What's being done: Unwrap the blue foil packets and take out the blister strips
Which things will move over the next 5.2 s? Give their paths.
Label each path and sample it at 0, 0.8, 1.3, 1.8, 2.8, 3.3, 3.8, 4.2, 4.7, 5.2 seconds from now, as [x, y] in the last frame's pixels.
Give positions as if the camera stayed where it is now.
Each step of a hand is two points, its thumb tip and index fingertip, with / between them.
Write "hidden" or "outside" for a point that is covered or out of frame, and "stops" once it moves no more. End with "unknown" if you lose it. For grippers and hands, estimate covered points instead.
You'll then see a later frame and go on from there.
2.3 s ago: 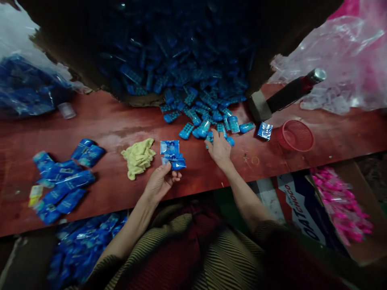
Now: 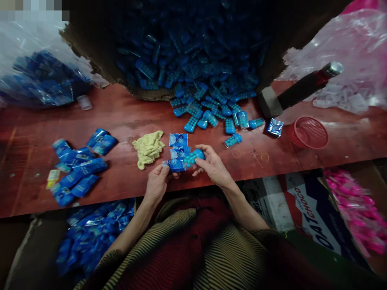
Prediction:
blue foil sleeve: [176, 165] [176, 169] [175, 165] [174, 164] [179, 169] [179, 172] [177, 173] [176, 171] [146, 174] [113, 177]
blue candy container: [193, 158] [187, 173] [185, 172] [183, 172] [182, 179] [183, 179] [184, 180] [184, 176] [153, 177] [122, 177]
left hand: [171, 166]/[172, 168] [174, 162]/[172, 165] [176, 161]/[178, 160] [178, 162]/[180, 163] [180, 171]/[186, 167] [181, 174]/[187, 169] [181, 175]/[187, 169] [183, 174]/[189, 168] [80, 171]/[106, 162] [147, 159]/[139, 147]
right hand: [194, 159]/[196, 148] [183, 178]/[186, 168] [182, 179]/[186, 171] [181, 179]/[183, 171] [180, 192]/[181, 155] [181, 187]/[181, 156] [182, 187]/[179, 159] [182, 181]/[181, 157] [175, 171]/[173, 161] [148, 155]/[145, 153]

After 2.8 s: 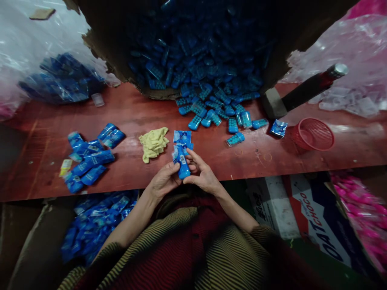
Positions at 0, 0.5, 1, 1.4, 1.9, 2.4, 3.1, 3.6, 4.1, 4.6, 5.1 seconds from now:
blue foil sleeve: [181, 163] [181, 166] [179, 167] [179, 165] [148, 166] [120, 167] stops
blue candy container: [184, 172] [186, 172] [186, 173] [186, 170] [156, 169] [128, 168] stops
blue foil sleeve: hidden hidden hidden hidden [182, 150] [182, 150] [181, 148] [175, 146] [176, 157] [180, 157] [176, 161]
yellow cloth: [154, 143] [154, 143] [154, 143] [154, 143] [154, 143] [150, 139] [147, 135] [147, 139] stops
left hand: [183, 163]/[188, 161] [184, 166]/[190, 162] [184, 167]/[190, 162] [185, 166]/[191, 161] [92, 158]/[115, 151] [152, 152]/[145, 141] [154, 150]/[147, 140] [174, 151]/[170, 147] [178, 154]/[177, 157] [181, 156]/[180, 157] [174, 156]/[175, 158]
right hand: [182, 182]/[184, 149] [183, 179]/[184, 150] [184, 178]/[183, 152] [184, 173]/[184, 151] [178, 164]/[176, 155] [153, 149]/[150, 147] [185, 149]/[185, 145] [182, 149]/[179, 145] [179, 153]/[180, 157] [184, 152]/[188, 163] [230, 140]/[231, 131]

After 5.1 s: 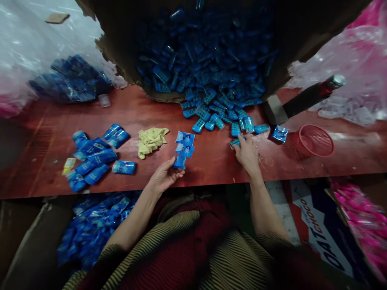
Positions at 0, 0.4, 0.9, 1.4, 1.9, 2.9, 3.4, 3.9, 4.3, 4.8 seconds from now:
blue candy container: [236, 143] [211, 150] [200, 157] [199, 161] [198, 161] [188, 170] [190, 169] [191, 165] [190, 168] [190, 172]
left hand: [177, 157]/[179, 160] [174, 158]/[179, 162] [176, 156]/[179, 162] [175, 156]/[178, 161] [180, 157]/[180, 160] [182, 159]/[185, 155] [185, 159]/[190, 154] [183, 156]/[186, 157] [185, 159]/[187, 158] [188, 163]/[190, 161]
right hand: [232, 143]/[233, 135] [210, 150]/[214, 147] [201, 154]/[201, 153] [197, 158]/[198, 156] [194, 161]/[195, 157] [189, 173]/[188, 154] [192, 172]/[192, 151] [193, 166]/[192, 165] [190, 169]/[194, 157] [190, 175]/[189, 152]

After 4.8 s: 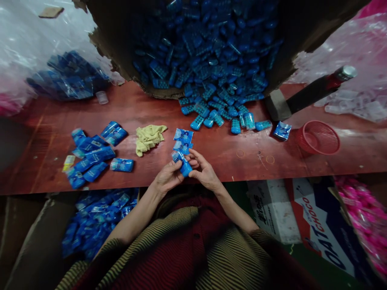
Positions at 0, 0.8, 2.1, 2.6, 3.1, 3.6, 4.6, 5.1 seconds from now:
blue foil sleeve: [181, 162] [183, 164] [182, 164] [175, 163] [172, 161] [171, 161] [111, 143] [111, 143]
blue candy container: [186, 170] [189, 169] [190, 168] [181, 170] [179, 167] [178, 166] [117, 140] [117, 140]
blue foil sleeve: hidden hidden [183, 148] [183, 148] [183, 148] [183, 148] [183, 148] [179, 155]
yellow cloth: [149, 138] [149, 138] [149, 138] [149, 138] [149, 138] [149, 138] [142, 142] [145, 140]
left hand: [185, 161]/[188, 158] [188, 160]/[192, 158] [189, 166]/[191, 162] [182, 164]/[186, 161] [177, 161]/[183, 159] [176, 162]/[180, 160] [141, 154]/[132, 143] [162, 150]/[157, 140]
right hand: [187, 174]/[187, 149] [190, 169]/[187, 151] [195, 167]/[185, 156] [183, 170]/[179, 158] [180, 172]/[177, 158] [177, 169]/[175, 159] [152, 144]/[150, 133] [185, 156]/[180, 151]

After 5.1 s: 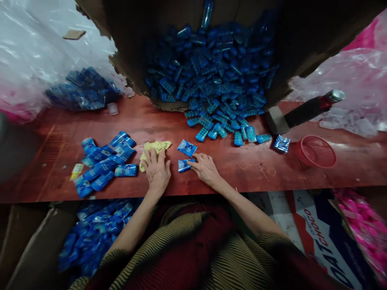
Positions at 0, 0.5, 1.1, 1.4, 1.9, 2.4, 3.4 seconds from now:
blue candy container: [202, 135] [202, 135] [202, 135] [202, 135] [202, 135] [202, 135] [203, 145]
left hand: [169, 160]/[164, 150] [179, 169]/[174, 159] [188, 166]/[185, 164] [187, 162]/[184, 163] [187, 159]/[184, 161] [189, 161]/[189, 162] [176, 163]/[181, 167]
right hand: [190, 166]/[186, 161] [190, 161]/[188, 160] [188, 162]/[186, 163] [187, 162]/[187, 166] [189, 160]/[188, 165] [194, 159]/[195, 168] [199, 150]/[204, 141]

